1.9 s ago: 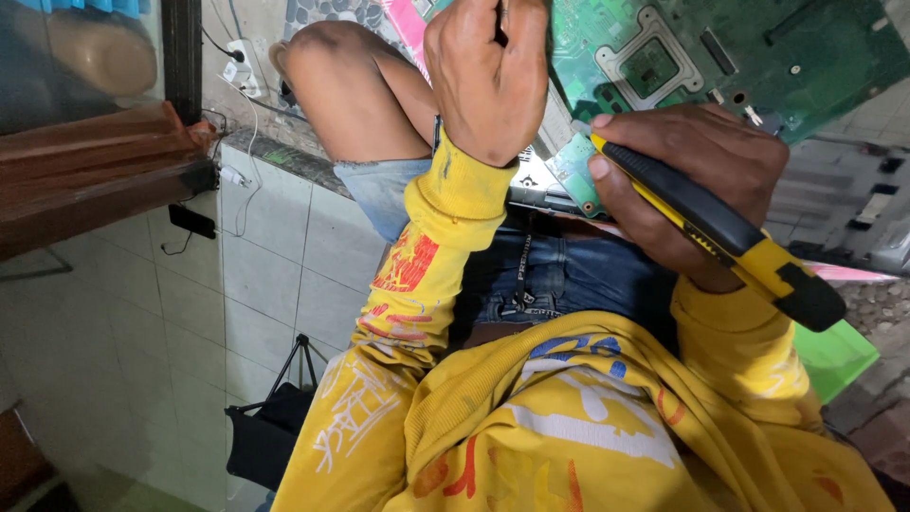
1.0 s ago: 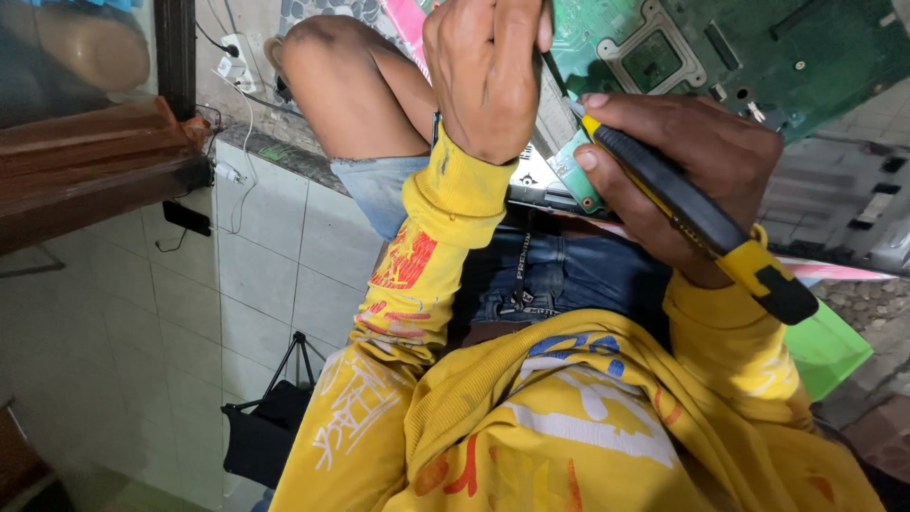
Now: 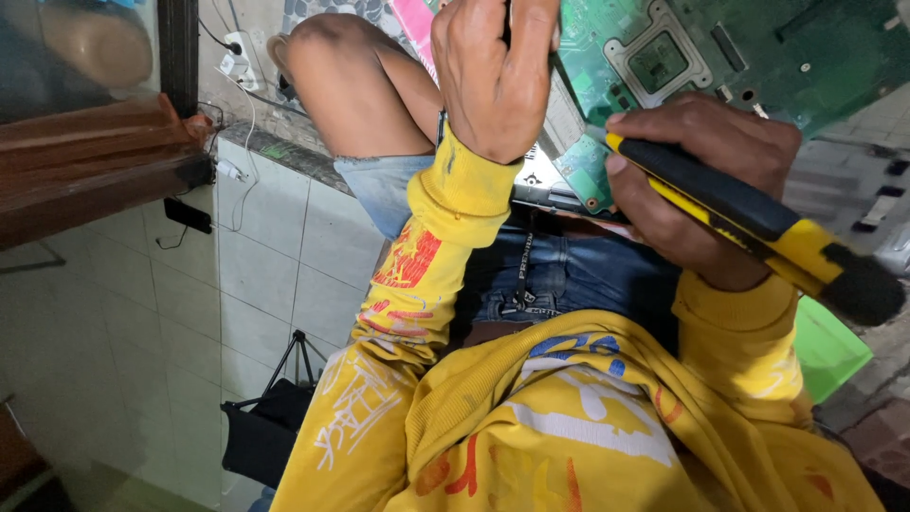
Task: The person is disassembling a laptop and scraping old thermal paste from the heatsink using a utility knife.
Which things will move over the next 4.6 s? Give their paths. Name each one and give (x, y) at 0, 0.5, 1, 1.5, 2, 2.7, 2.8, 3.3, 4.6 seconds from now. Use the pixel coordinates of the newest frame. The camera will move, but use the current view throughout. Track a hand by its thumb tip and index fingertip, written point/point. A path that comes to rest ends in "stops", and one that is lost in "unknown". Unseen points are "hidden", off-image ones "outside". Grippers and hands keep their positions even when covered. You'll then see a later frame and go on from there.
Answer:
yellow and black utility knife: (739, 216) (722, 146) (713, 135) (715, 148) (714, 151) (719, 152) (712, 156) (729, 172) (773, 211)
laptop heatsink with copper heat pipe: (562, 114) (546, 100) (546, 102) (549, 106) (550, 107) (553, 108) (550, 108) (553, 114) (555, 121)
left hand: (553, 2)/(564, 0) outside/(543, 11) (488, 2)/(544, 32) outside/(541, 35) outside/(540, 37) outside/(542, 37) outside/(542, 36) outside/(547, 8) outside/(548, 6)
right hand: (612, 162)/(616, 128) (594, 113)/(606, 64) (578, 89)/(595, 44) (581, 102)/(596, 62) (583, 104)/(593, 61) (584, 104)/(594, 66) (583, 105)/(593, 66) (590, 122)/(606, 90) (626, 170)/(633, 140)

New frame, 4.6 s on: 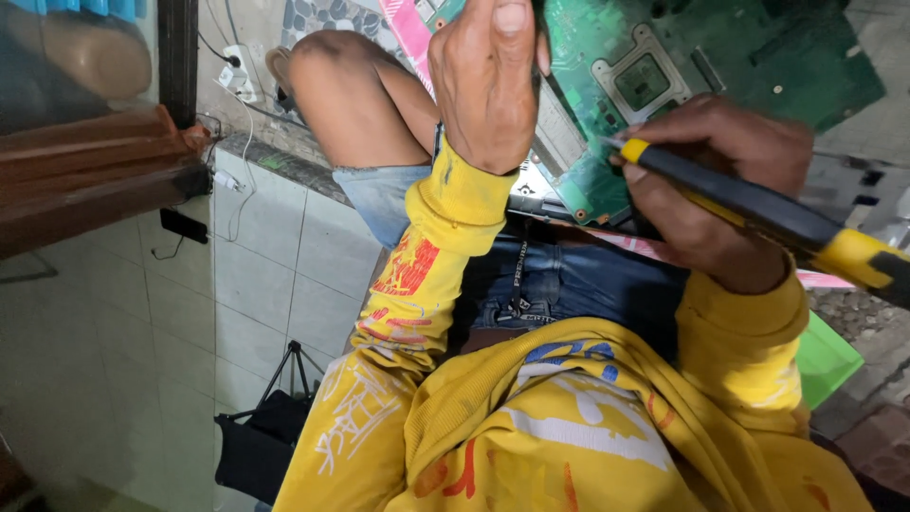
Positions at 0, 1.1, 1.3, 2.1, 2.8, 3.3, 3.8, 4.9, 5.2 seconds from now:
yellow and black utility knife: (768, 216) (808, 241) (824, 231) (783, 214) (763, 214) (781, 221) (784, 216) stops
laptop heatsink with copper heat pipe: (556, 131) (570, 126) (560, 135) (543, 143) (553, 120) (532, 131) (560, 132) (532, 128) (542, 142)
left hand: (511, 9)/(548, 21) (583, 185)/(609, 126) (590, 195)/(585, 123) (547, 177)/(543, 108) (579, 126)/(566, 92) (557, 149)/(546, 109) (580, 186)/(578, 101) (538, 155)/(538, 144) (563, 190)/(558, 128)
right hand: (625, 177)/(631, 148) (704, 151)/(722, 112) (711, 146)/(738, 111) (686, 151)/(719, 108) (670, 151)/(703, 117) (674, 153)/(703, 115) (681, 148)/(707, 102) (671, 146)/(695, 103) (672, 146)/(695, 103)

